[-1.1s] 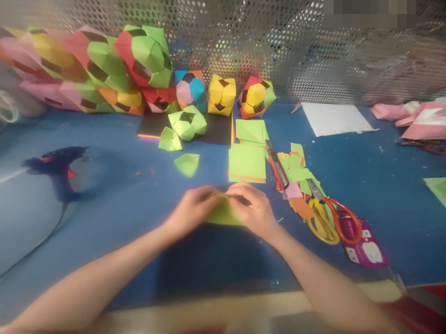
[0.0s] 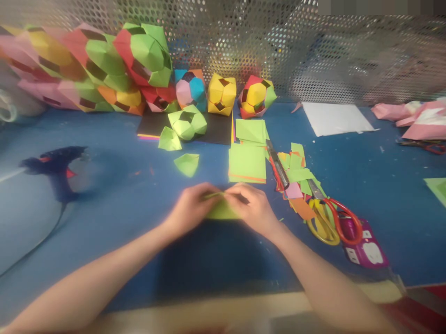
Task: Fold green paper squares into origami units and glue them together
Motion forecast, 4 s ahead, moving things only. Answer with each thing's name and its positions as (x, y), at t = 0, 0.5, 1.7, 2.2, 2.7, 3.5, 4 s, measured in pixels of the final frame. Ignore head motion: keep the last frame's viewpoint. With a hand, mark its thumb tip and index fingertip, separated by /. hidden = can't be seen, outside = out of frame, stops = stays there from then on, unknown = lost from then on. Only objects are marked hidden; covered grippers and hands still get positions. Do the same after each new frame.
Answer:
left hand: (219, 196)/(221, 199) (219, 194)/(222, 199) (217, 203)/(218, 205) (213, 201)/(208, 203) stops
right hand: (227, 197)/(224, 199) (230, 195)/(228, 201) (229, 198)/(224, 202) (232, 191)/(234, 192) (231, 198)/(229, 202) (225, 197)/(225, 200) (226, 194)/(224, 199)

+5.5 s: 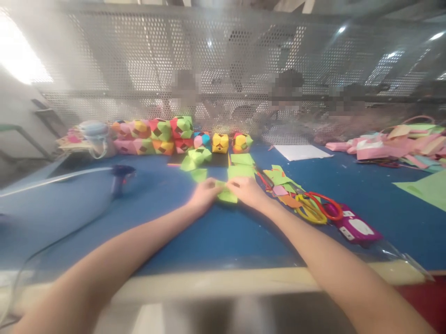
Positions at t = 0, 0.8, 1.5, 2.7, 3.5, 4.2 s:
green paper square: (226, 194) (228, 195) (230, 181) (222, 190) (221, 187) (227, 185)
right hand: (227, 186)/(226, 191) (227, 184)/(226, 186) (234, 181)/(230, 178) (228, 184)/(223, 188) (224, 187)/(224, 188) (230, 182)/(227, 181)

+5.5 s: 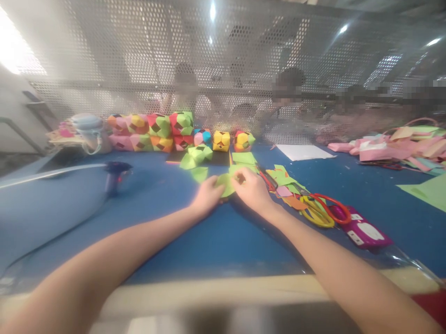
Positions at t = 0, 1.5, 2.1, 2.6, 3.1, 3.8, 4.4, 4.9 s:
right hand: (235, 179)/(235, 182) (226, 182)/(228, 185) (227, 184)/(229, 186) (229, 182)/(230, 187) stops

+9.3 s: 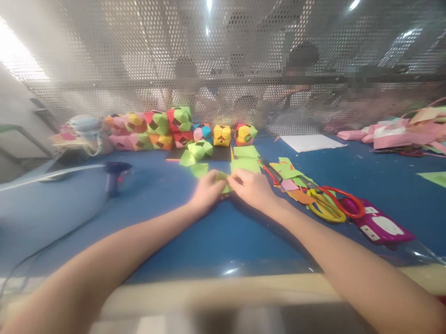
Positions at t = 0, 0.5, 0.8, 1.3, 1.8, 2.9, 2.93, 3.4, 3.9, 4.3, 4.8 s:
green paper square: (225, 184) (211, 149) (175, 167) (174, 186) (175, 188) (174, 187) (174, 188) (178, 190) (180, 193) stops
left hand: (227, 183)/(226, 181) (208, 155)/(211, 148) (176, 172)/(179, 166) (176, 187)/(178, 183) (177, 190)/(178, 186) (174, 190)/(177, 184) (174, 190)/(176, 184) (176, 193)/(180, 185) (178, 194)/(180, 188) (177, 194)/(178, 190) (179, 196)/(181, 192)
right hand: (230, 178)/(232, 184) (235, 170)/(236, 179) (229, 184)/(225, 184) (216, 178)/(213, 176) (200, 170)/(201, 172) (183, 188)/(185, 188) (183, 187)/(186, 187) (185, 186)/(185, 189) (186, 185)/(184, 189) (185, 186)/(183, 189) (181, 191)/(184, 195)

